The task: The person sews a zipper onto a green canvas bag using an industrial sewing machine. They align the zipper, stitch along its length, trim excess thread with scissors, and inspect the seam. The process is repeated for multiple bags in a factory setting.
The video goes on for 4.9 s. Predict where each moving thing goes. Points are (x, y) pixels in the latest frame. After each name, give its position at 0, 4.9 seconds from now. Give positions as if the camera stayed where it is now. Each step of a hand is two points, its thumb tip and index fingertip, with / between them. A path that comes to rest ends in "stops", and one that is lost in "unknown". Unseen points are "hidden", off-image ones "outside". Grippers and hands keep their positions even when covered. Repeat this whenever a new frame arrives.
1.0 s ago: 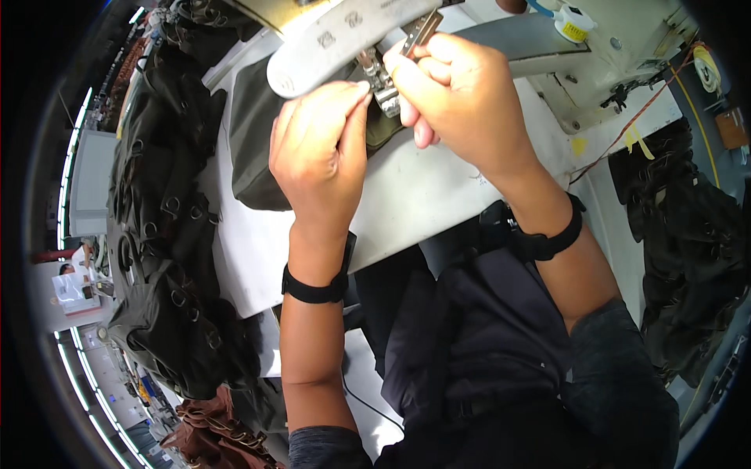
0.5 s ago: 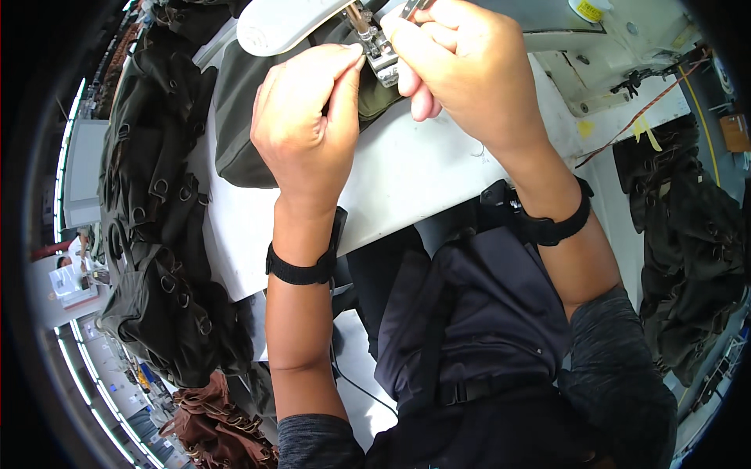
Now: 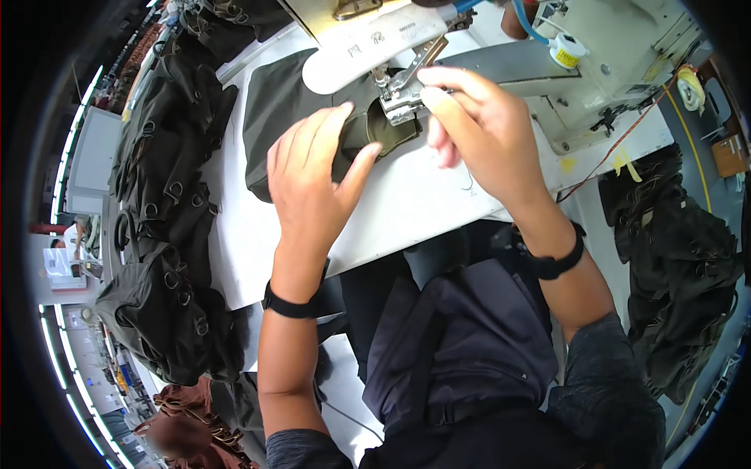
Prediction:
green canvas bag: (287, 111) (363, 224)
left hand: (364, 146)/(346, 108) (345, 122)/(320, 120)

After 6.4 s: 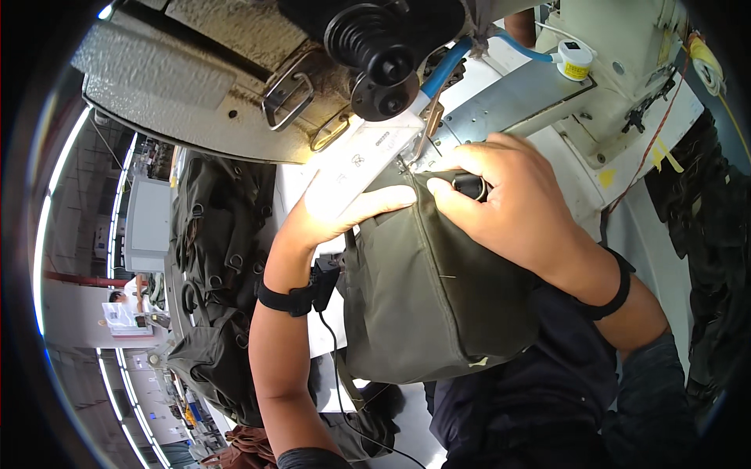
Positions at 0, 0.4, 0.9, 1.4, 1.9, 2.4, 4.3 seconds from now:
green canvas bag: (428, 281) (434, 280) (436, 274) (442, 274) (437, 270) (441, 269) (330, 241)
left hand: (391, 197)/(390, 178) (397, 192)/(394, 165) (398, 193)/(396, 154) (403, 188)/(402, 138) (408, 189)/(407, 127) (408, 195)/(411, 120) (400, 240)/(404, 193)
right hand: (447, 185)/(457, 180) (443, 169)/(449, 154) (443, 160)/(446, 143) (440, 145)/(451, 147) (438, 142)/(450, 143) (442, 141)/(447, 144) (406, 152)/(435, 196)

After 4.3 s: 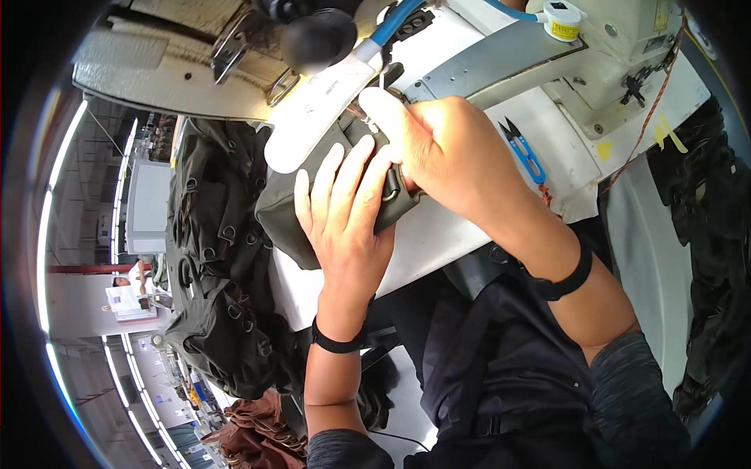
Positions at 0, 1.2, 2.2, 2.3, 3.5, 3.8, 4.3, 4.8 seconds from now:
green canvas bag: (307, 205) (330, 208) (314, 196) (309, 193) (317, 181) (320, 179) (331, 178) (328, 171)
left hand: (383, 206)/(382, 156) (434, 220)/(379, 156) (394, 176)/(368, 156) (392, 177)/(368, 158) (363, 128)/(365, 132) (364, 134)/(361, 131) (406, 199)/(389, 160) (393, 189)/(384, 144)
right hand: (381, 113)/(415, 159) (421, 172)/(392, 161) (418, 153)/(411, 162) (420, 155)/(414, 161) (407, 140)/(419, 156) (423, 159)/(426, 156) (411, 161)/(415, 181) (414, 131)/(428, 164)

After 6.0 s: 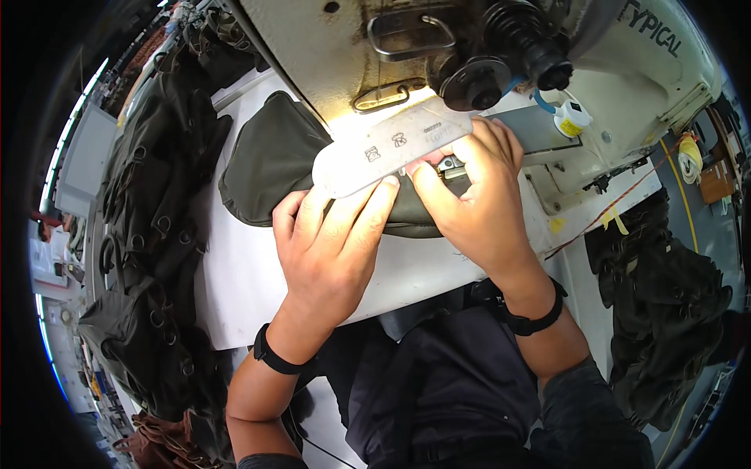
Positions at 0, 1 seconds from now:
left hand: (362, 221)/(388, 186) (361, 206)/(389, 182)

